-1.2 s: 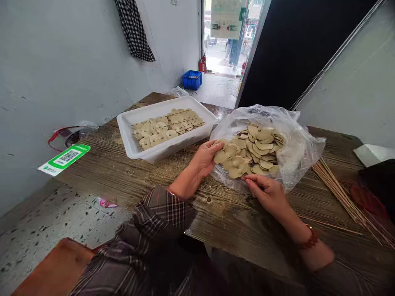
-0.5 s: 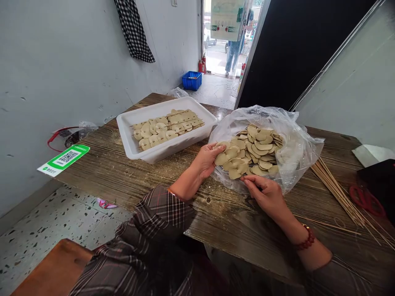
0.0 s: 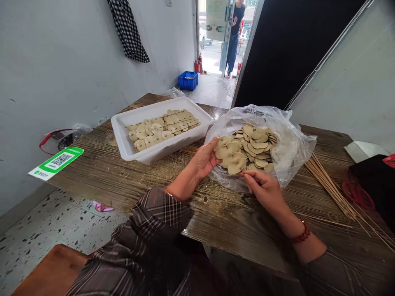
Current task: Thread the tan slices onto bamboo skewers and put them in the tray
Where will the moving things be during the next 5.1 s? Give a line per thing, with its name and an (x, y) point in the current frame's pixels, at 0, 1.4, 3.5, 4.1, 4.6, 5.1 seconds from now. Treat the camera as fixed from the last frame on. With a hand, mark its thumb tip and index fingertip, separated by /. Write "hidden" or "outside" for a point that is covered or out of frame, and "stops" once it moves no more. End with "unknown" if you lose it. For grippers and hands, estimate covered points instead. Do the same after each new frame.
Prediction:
bamboo skewer loaded with tan slices: (230, 156) (227, 137) (147, 127) (146, 125) (142, 129) (146, 127)
left hand: (220, 138)/(226, 141) (236, 162)/(236, 159) unknown
right hand: (245, 176)/(240, 177) (247, 163)/(246, 160) (166, 131)/(167, 133) (166, 121)/(168, 123) (155, 127)/(159, 129) (197, 117)/(197, 116)

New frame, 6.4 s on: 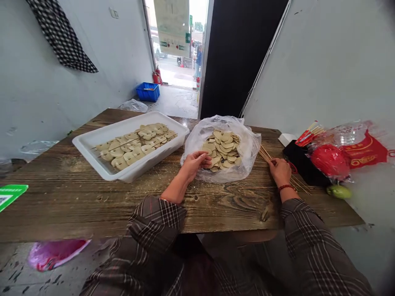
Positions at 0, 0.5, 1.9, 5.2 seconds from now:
thin bamboo skewer: hidden (270, 148) (261, 161) (260, 148)
left hand: (209, 154)/(209, 154) (210, 154)/(209, 154) (209, 154)/(209, 154) (225, 144)/(223, 142)
right hand: (271, 163)/(270, 162) (276, 158)/(275, 160) (267, 168)/(264, 168) (261, 144)/(257, 143)

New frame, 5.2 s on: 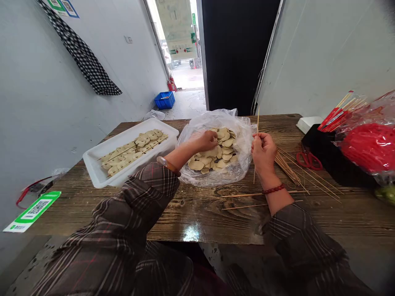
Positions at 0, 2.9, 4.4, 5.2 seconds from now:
thin bamboo skewer: (256, 143) (282, 145) (240, 173) (229, 179)
left hand: (215, 143)/(216, 140) (198, 160)/(204, 143) (219, 148)/(220, 147) (194, 154)/(194, 146)
right hand: (256, 138)/(253, 137) (271, 130)/(270, 124) (228, 150)/(223, 151) (214, 164)/(208, 159)

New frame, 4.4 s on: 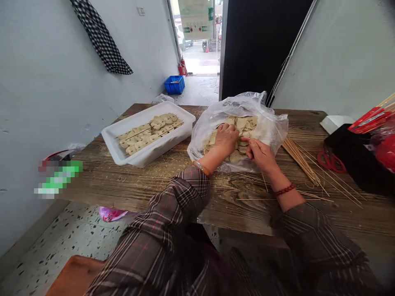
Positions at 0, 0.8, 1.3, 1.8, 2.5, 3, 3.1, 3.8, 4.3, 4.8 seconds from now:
thin bamboo skewer: (257, 164) (247, 169) (246, 170) (250, 170) (251, 165) (245, 167) (240, 167) (231, 164) stops
round tan slice: hidden (211, 138) (220, 143) (226, 147) (228, 156) (216, 143) (213, 140) (208, 138) stops
left hand: (235, 137)/(236, 137) (213, 140)/(212, 133) (223, 149)/(215, 131) (225, 146)/(222, 135) (230, 157)/(228, 155) (218, 143)/(215, 141) (214, 141)/(211, 139) (208, 139)/(207, 136) (210, 140)/(209, 137) (214, 142)/(213, 140)
right hand: (249, 140)/(240, 141) (233, 153)/(225, 147) (228, 156)/(227, 153) (232, 154)/(231, 156) (234, 153)/(234, 155) (237, 150)/(228, 146) (232, 156)/(224, 151) (228, 162)/(219, 155) stops

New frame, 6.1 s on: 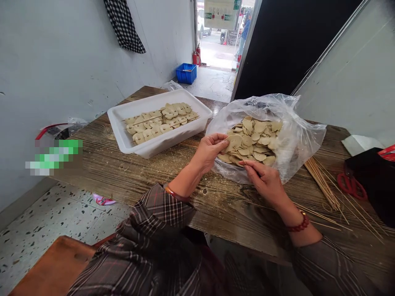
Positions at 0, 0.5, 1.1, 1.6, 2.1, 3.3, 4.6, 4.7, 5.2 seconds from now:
thin bamboo skewer: (245, 167) (245, 166) (248, 170) (251, 169) (248, 166) (275, 152) (257, 157) (255, 157) (240, 166)
round tan slice: (230, 142) (231, 143) (236, 146) (245, 151) (242, 148) (270, 140) (250, 151) (249, 152) (236, 161)
round tan slice: hidden hidden hidden hidden hidden hidden (227, 150) (226, 151) (220, 135)
left hand: (233, 142)/(230, 141) (234, 143)/(232, 142) (236, 147)/(235, 138) (245, 148)/(242, 145) (245, 146)/(239, 154) (246, 140)/(244, 137) (226, 151)/(227, 144) (223, 150)/(225, 146) (220, 137)/(216, 132)
right hand: (246, 168)/(239, 164) (245, 167)/(237, 162) (245, 167)/(236, 165) (248, 164)/(240, 167) (246, 166)/(239, 164) (274, 149)/(268, 150) (256, 160)/(251, 161) (256, 161)/(251, 162) (244, 169)/(241, 172)

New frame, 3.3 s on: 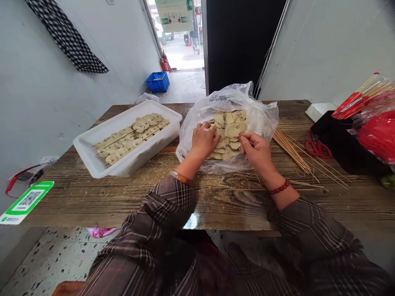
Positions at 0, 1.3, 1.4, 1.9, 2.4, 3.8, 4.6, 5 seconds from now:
thin bamboo skewer: (242, 140) (228, 149) (226, 149) (217, 161) (218, 161) stops
round tan slice: (235, 130) (221, 145) (220, 146) (212, 158) stops
round tan slice: hidden (203, 150) (203, 150) (191, 138) (192, 139) (195, 141) stops
left hand: (218, 136)/(217, 133) (202, 151)/(202, 144) (200, 150)/(201, 147) (190, 139)/(187, 135) (191, 139)/(189, 137) stops
right hand: (239, 138)/(237, 140) (227, 152)/(225, 154) (227, 152)/(225, 154) (220, 163)/(219, 166) (221, 163)/(219, 164) stops

